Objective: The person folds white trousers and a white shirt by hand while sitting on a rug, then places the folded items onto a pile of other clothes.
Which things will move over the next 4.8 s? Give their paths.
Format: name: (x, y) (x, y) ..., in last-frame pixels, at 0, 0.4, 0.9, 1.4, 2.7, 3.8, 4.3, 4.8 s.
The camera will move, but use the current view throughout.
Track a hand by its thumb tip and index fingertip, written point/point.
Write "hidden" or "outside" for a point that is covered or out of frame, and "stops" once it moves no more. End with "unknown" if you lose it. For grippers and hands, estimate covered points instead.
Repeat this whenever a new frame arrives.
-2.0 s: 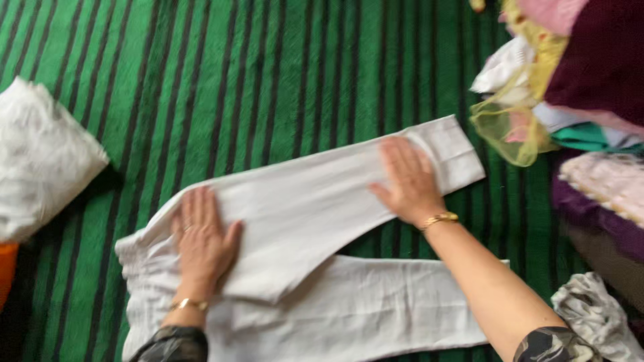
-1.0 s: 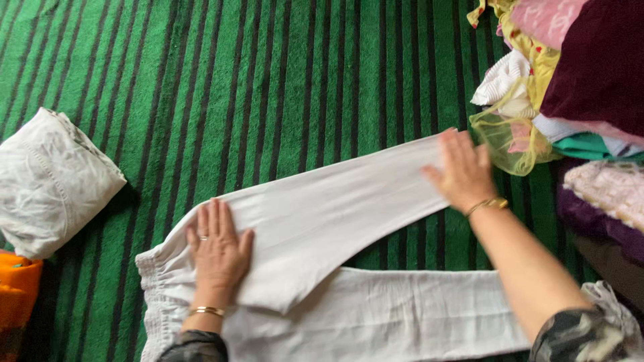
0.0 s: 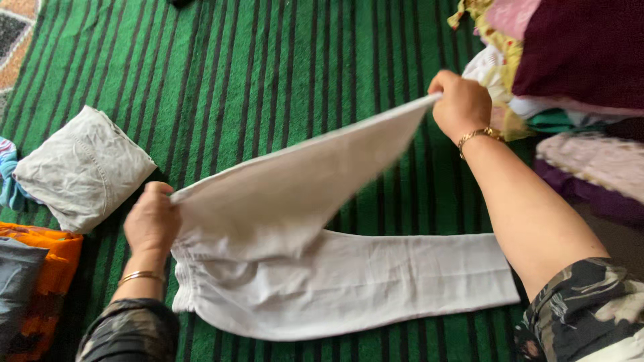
white trousers: (307, 236) (343, 236) (338, 274) (349, 275) (342, 254) (343, 218) (321, 217) (317, 228)
left hand: (173, 203)/(170, 195) (181, 247)/(182, 249) (185, 301)/(188, 296) (297, 221)/(312, 214) (270, 215)/(261, 204) (203, 324)/(213, 293) (217, 252)/(215, 240) (241, 232)/(238, 222)
right hand: (444, 96)/(434, 93) (531, 189)/(514, 179) (515, 273)/(502, 279) (470, 250)/(470, 256) (475, 202)/(472, 204) (287, 233)/(283, 232) (280, 234)/(281, 233) (284, 147)/(289, 158)

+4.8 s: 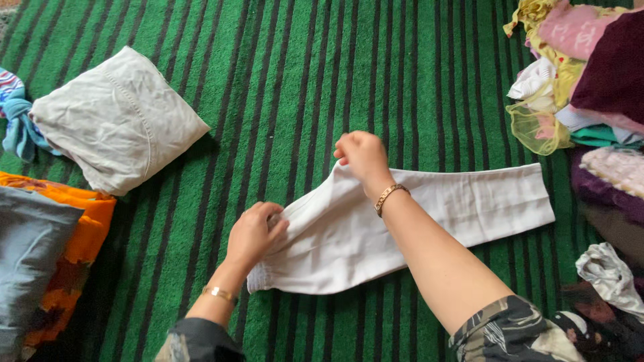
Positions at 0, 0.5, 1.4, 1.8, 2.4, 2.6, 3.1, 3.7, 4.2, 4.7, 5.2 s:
white trousers: (377, 223) (377, 222) (377, 221) (336, 248) (346, 253) stops
left hand: (288, 222)/(280, 211) (271, 205)/(264, 205) (256, 246)/(240, 232) (199, 265)/(179, 241) (285, 251)/(272, 211) (282, 251)/(265, 211) (302, 276)/(286, 232) (317, 297)/(309, 248) (315, 299)/(307, 250) (326, 222)/(317, 184) (319, 227)/(312, 197)
right hand: (344, 136)/(342, 147) (351, 158)/(356, 156) (326, 285)/(318, 273) (276, 343)/(265, 321) (369, 248)/(386, 210) (424, 221)/(452, 191) (418, 242)/(444, 206) (464, 234)/(497, 204) (447, 207)/(485, 184) (343, 257)/(346, 223) (342, 258)/(344, 223)

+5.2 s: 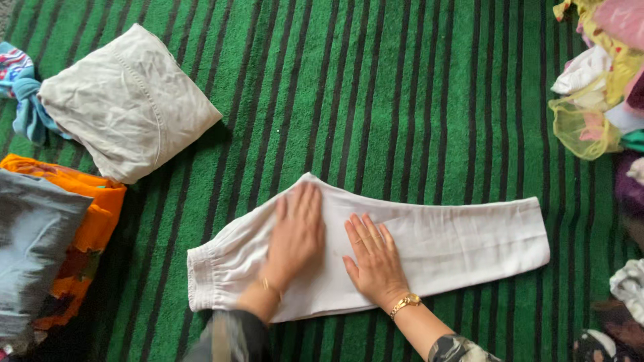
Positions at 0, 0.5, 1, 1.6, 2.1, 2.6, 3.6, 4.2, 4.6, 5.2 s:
left hand: (322, 225)/(316, 193) (325, 204)/(319, 175) (334, 219)/(321, 182) (287, 261)/(267, 221) (287, 265)/(272, 224) (288, 265)/(273, 224) (349, 263)/(328, 221) (300, 268)/(286, 227) (316, 294)/(312, 248) (313, 295)/(309, 250)
right hand: (345, 258)/(349, 222) (347, 260)/(351, 222) (346, 256)/(349, 220) (342, 256)/(346, 222) (345, 258)/(348, 223) (344, 259)/(347, 225) (326, 255)/(329, 224) (375, 252)/(397, 218) (469, 242)/(505, 215) (480, 234)/(518, 209)

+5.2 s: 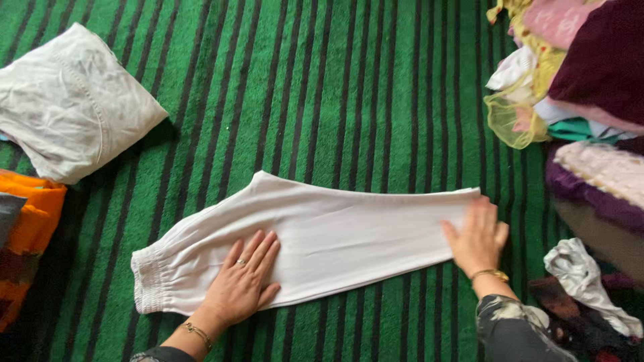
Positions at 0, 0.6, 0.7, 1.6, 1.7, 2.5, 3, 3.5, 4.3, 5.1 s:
white trousers: (307, 243) (307, 243) (307, 243) (307, 243) (307, 243) (300, 216) (334, 195) (357, 236) (369, 246) (347, 247)
left hand: (279, 283)/(274, 239) (279, 284)/(277, 240) (281, 283)/(277, 238) (239, 205)/(214, 173) (262, 194)/(244, 165) (220, 162)/(216, 152) (221, 255)/(216, 261) (246, 257)/(239, 241) (248, 202)/(242, 205) (307, 281)/(296, 226)
right hand: (442, 220)/(476, 195) (408, 216)/(432, 182) (440, 213)/(471, 185) (328, 237)/(342, 203) (358, 221)/(359, 195) (484, 200)/(492, 192) (524, 216)/(524, 212) (521, 278)/(507, 265) (315, 318)/(309, 299) (356, 269)/(357, 264)

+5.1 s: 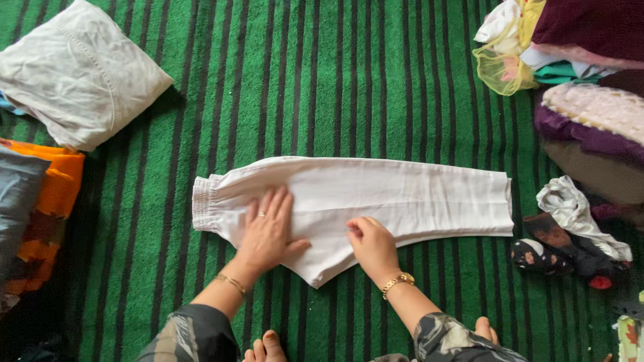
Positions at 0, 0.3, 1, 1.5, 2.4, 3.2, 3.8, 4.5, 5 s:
left hand: (306, 242)/(292, 191) (305, 250)/(280, 185) (301, 252)/(279, 185) (324, 272)/(316, 216) (330, 301)/(339, 275) (301, 224)/(279, 174) (304, 229)/(272, 172) (299, 213)/(292, 184) (315, 243)/(310, 203)
right hand: (352, 228)/(353, 224) (346, 227)/(351, 226) (343, 229)/(348, 227) (341, 247)/(364, 242) (319, 169)/(302, 160) (302, 201)/(309, 195) (293, 178)/(299, 177) (310, 194)/(313, 166) (465, 216)/(479, 201)

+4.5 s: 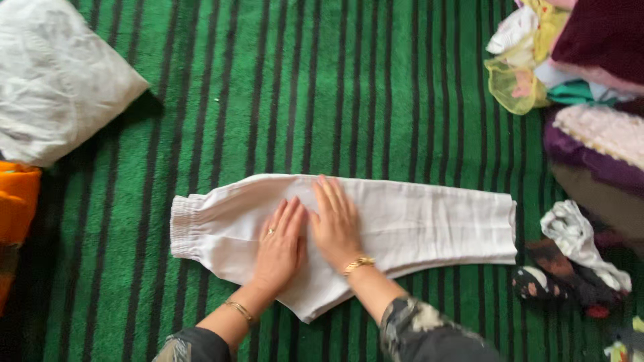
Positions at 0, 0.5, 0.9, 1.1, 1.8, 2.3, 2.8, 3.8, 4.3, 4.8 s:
white trousers: (337, 231) (337, 231) (337, 218) (342, 215) (350, 223) (355, 229) (355, 229) (299, 231) stops
left hand: (300, 233)/(293, 202) (317, 266)/(313, 224) (321, 288)/(320, 281) (317, 286)/(319, 281) (313, 291)/(318, 288) (342, 278)/(345, 244) (306, 251)/(291, 199) (261, 226)/(263, 215) (273, 227)/(272, 200) (278, 232)/(261, 189)
right hand: (312, 211)/(317, 182) (473, 237)/(488, 222) (467, 246)/(466, 240) (477, 250)/(474, 241) (497, 243)/(491, 241) (376, 245)/(374, 219) (484, 219)/(500, 199) (313, 263)/(313, 231) (283, 233)/(281, 210) (389, 214)/(412, 184)

